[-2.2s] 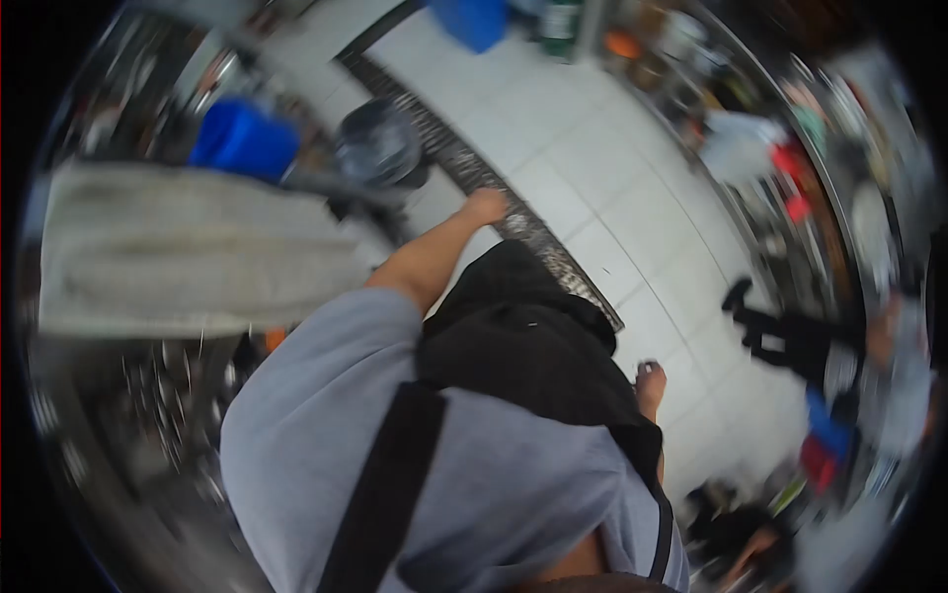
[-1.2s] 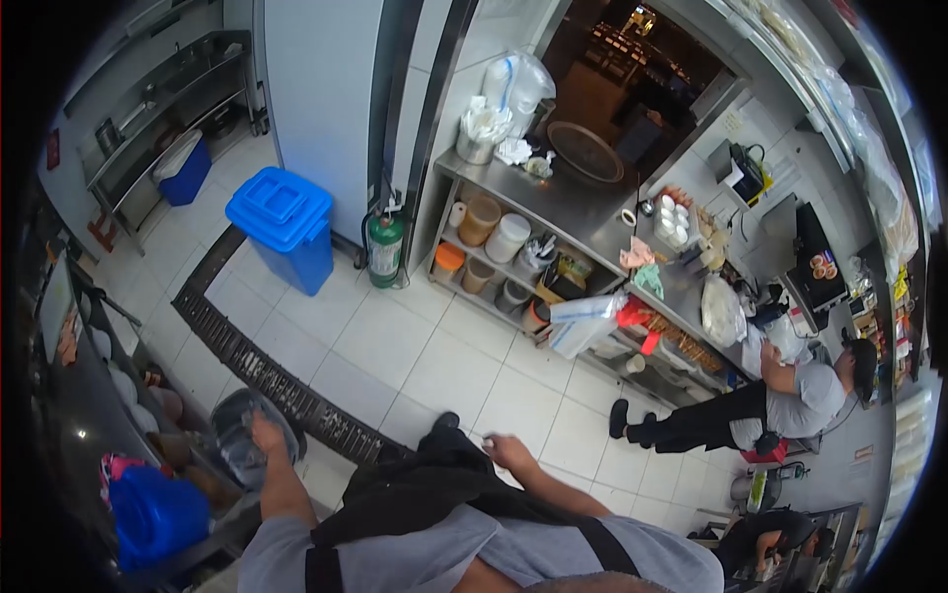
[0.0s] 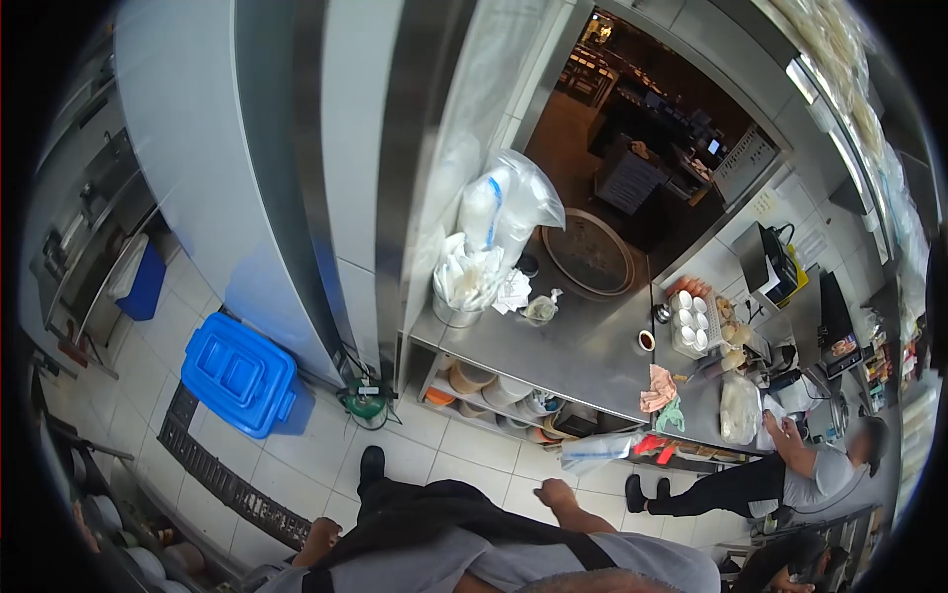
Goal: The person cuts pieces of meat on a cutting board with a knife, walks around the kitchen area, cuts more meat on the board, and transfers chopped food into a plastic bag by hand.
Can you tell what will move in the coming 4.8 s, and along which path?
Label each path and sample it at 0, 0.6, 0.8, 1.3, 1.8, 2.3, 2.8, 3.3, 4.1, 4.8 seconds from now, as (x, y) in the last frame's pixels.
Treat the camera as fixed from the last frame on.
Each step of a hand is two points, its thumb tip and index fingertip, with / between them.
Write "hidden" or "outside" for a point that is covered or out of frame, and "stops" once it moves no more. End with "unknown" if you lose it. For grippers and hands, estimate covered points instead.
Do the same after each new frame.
left hand: (335, 533)/(337, 524) (312, 456)/(305, 458) (279, 477)/(279, 475) outside (196, 558)/(201, 559) (146, 504)/(151, 507) (100, 459)/(104, 460) unknown
right hand: (532, 487)/(544, 487) (431, 432)/(442, 436) (462, 474)/(477, 473) (302, 447)/(310, 445) (167, 437)/(175, 435) (157, 337)/(160, 330) (82, 362)/(84, 361) (66, 328)/(69, 327) unknown

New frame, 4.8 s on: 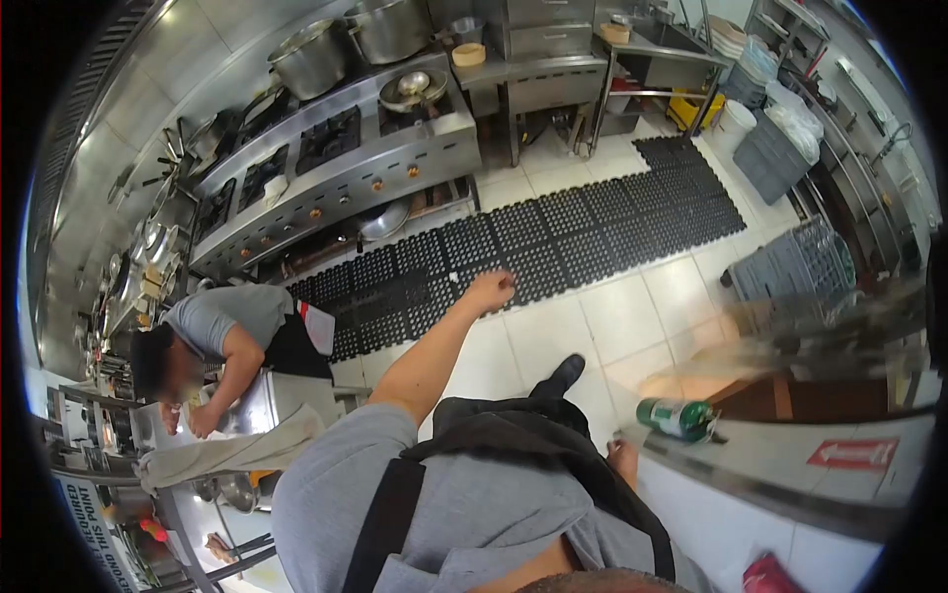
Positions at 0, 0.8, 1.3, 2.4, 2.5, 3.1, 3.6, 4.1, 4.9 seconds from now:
left hand: (510, 288)/(509, 278) (514, 295)/(508, 300) (572, 129)/(573, 131) (699, 141)/(696, 143) (712, 138)/(709, 139) (741, 195)/(741, 200) (722, 235)/(722, 237) (691, 368)/(686, 379) (609, 521)/(610, 525)
right hand: (609, 437)/(613, 442) (670, 250)/(672, 253) (731, 224)/(729, 232) (751, 207)/(748, 216) (760, 205)/(757, 213) (661, 213)/(651, 215) (592, 222)/(583, 222) (581, 296)/(572, 294) (461, 518)/(458, 498)

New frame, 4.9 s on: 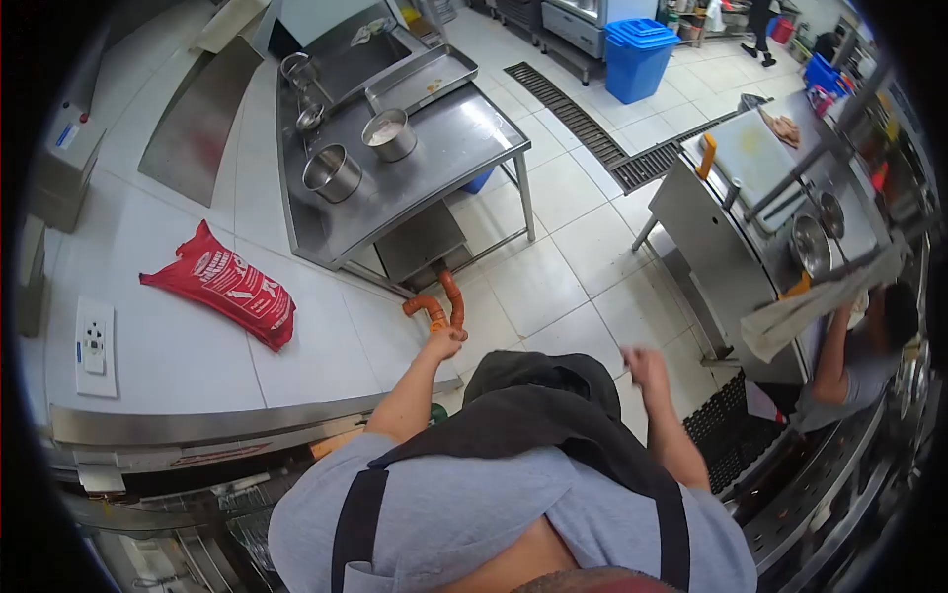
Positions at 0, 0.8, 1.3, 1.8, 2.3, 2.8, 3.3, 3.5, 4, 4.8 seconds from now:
left hand: (460, 343)/(457, 335) (528, 153)/(527, 149) (525, 138)/(520, 138) (549, 113)/(546, 117) (614, 32)/(611, 35) (671, 32)/(668, 34) (668, 37)/(664, 39) (688, 36)/(684, 37) (749, 41)/(747, 42) (795, 68)/(793, 70)
right hand: (621, 346)/(627, 362) (617, 53)/(615, 55) (646, 56)/(647, 60) (686, 103)/(689, 109) (706, 66)/(705, 72) (757, 100)/(757, 104) (752, 63)/(754, 67) (771, 78)/(773, 83) (784, 71)/(784, 74) (827, 93)/(827, 96)

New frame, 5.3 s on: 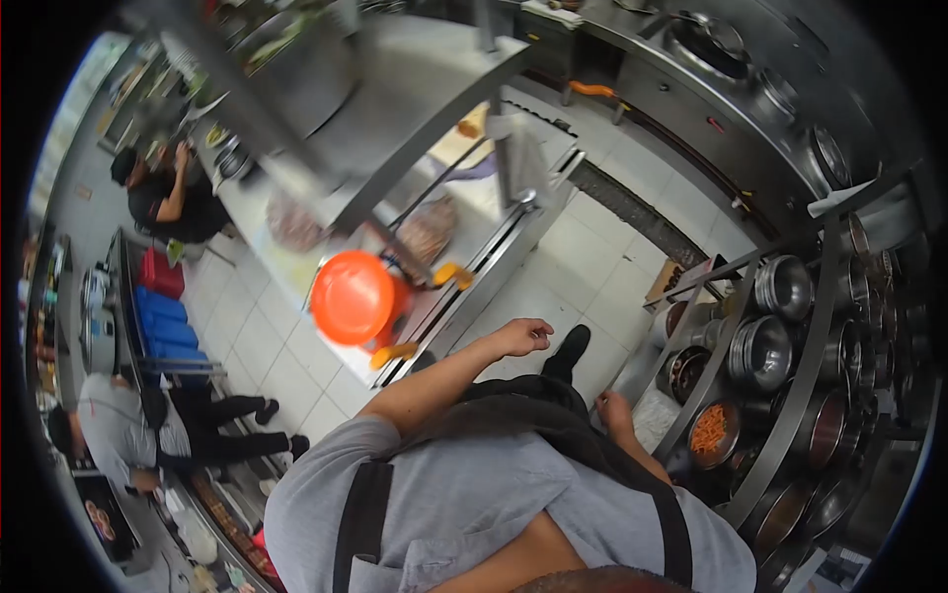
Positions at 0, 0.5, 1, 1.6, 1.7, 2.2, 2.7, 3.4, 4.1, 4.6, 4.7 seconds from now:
long knife with orange handle: hidden (435, 101) (435, 101) (435, 101) (435, 101) (435, 101) (425, 105) (455, 105) (450, 109) (459, 108) (459, 108)
left hand: (547, 342)/(550, 329) (627, 245)/(625, 238) (624, 123)/(621, 123) (538, 91)/(528, 94) (519, 95)/(508, 99) (461, 124)/(451, 128) (456, 128)/(449, 137) (462, 137)/(451, 144) (471, 142)/(462, 143) (454, 139)/(449, 145) (452, 137)/(451, 141)
right hand: (601, 395)/(602, 396) (695, 257)/(695, 261) (701, 242)/(703, 250) (626, 90)/(627, 90) (606, 71)/(608, 72) (511, 90)/(506, 92) (449, 89)/(433, 93) (479, 87)/(459, 95) (467, 93)/(457, 101) (466, 90)/(466, 98) (465, 90)/(465, 98)

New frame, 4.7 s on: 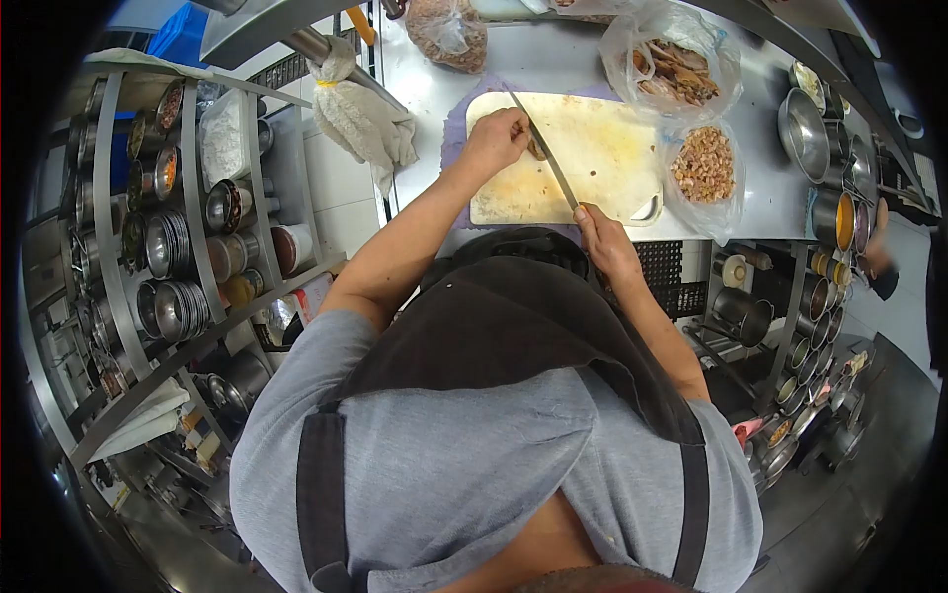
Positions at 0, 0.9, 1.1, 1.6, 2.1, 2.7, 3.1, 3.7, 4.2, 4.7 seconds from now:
long knife with orange handle: (554, 166) (535, 141) (530, 131) (546, 163) (534, 130) (551, 165) (536, 138) (529, 128) (575, 156) (575, 158)
left hand: (528, 131)/(524, 124) (524, 132)/(522, 126) (523, 130)/(520, 125) (524, 128)/(523, 120) (528, 136)/(526, 128) (530, 137)/(527, 131) (530, 136)/(526, 129) (531, 133)/(528, 129) (523, 132)/(534, 122) (521, 153)/(527, 143)
right hand: (581, 209)/(581, 209) (559, 178)/(561, 179) (550, 171)/(552, 174) (567, 206)/(568, 206) (557, 167)/(557, 174) (578, 205)/(578, 212) (560, 178)/(562, 184) (551, 163)/(553, 168) (593, 206)/(591, 207) (593, 208)/(592, 208)

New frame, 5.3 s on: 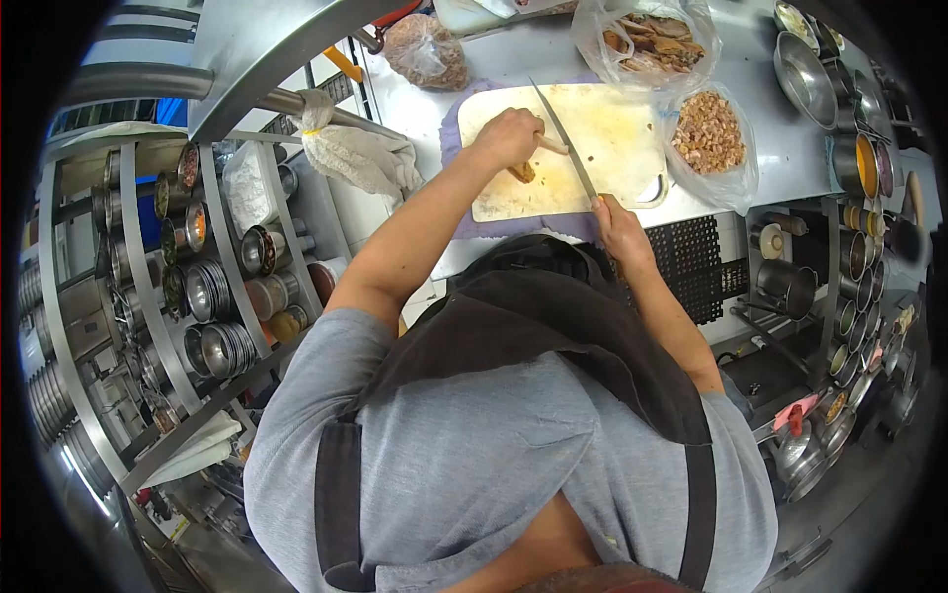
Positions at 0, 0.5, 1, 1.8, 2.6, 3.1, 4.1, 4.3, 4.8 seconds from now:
long knife with orange handle: (572, 151) (570, 157) (554, 147) (530, 152) (562, 150) (548, 127) (550, 148) stops
piece of cooked brown meat: (536, 153) (538, 154) (534, 157) (517, 162) (555, 148) (554, 144) (547, 151) stops
left hand: (532, 135)/(537, 126) (538, 127)/(533, 125) (534, 126)/(530, 128) (497, 166)/(496, 147) (545, 143)/(544, 135) (542, 138)/(540, 131) (537, 146)/(536, 134) (528, 157)/(532, 135) (534, 155)/(534, 137)
right hand: (597, 196)/(599, 198) (597, 201)/(598, 211) (580, 181)/(580, 193) (564, 193)/(566, 200) (591, 193)/(593, 197) (571, 166)/(574, 173) (573, 190)/(574, 202) stops

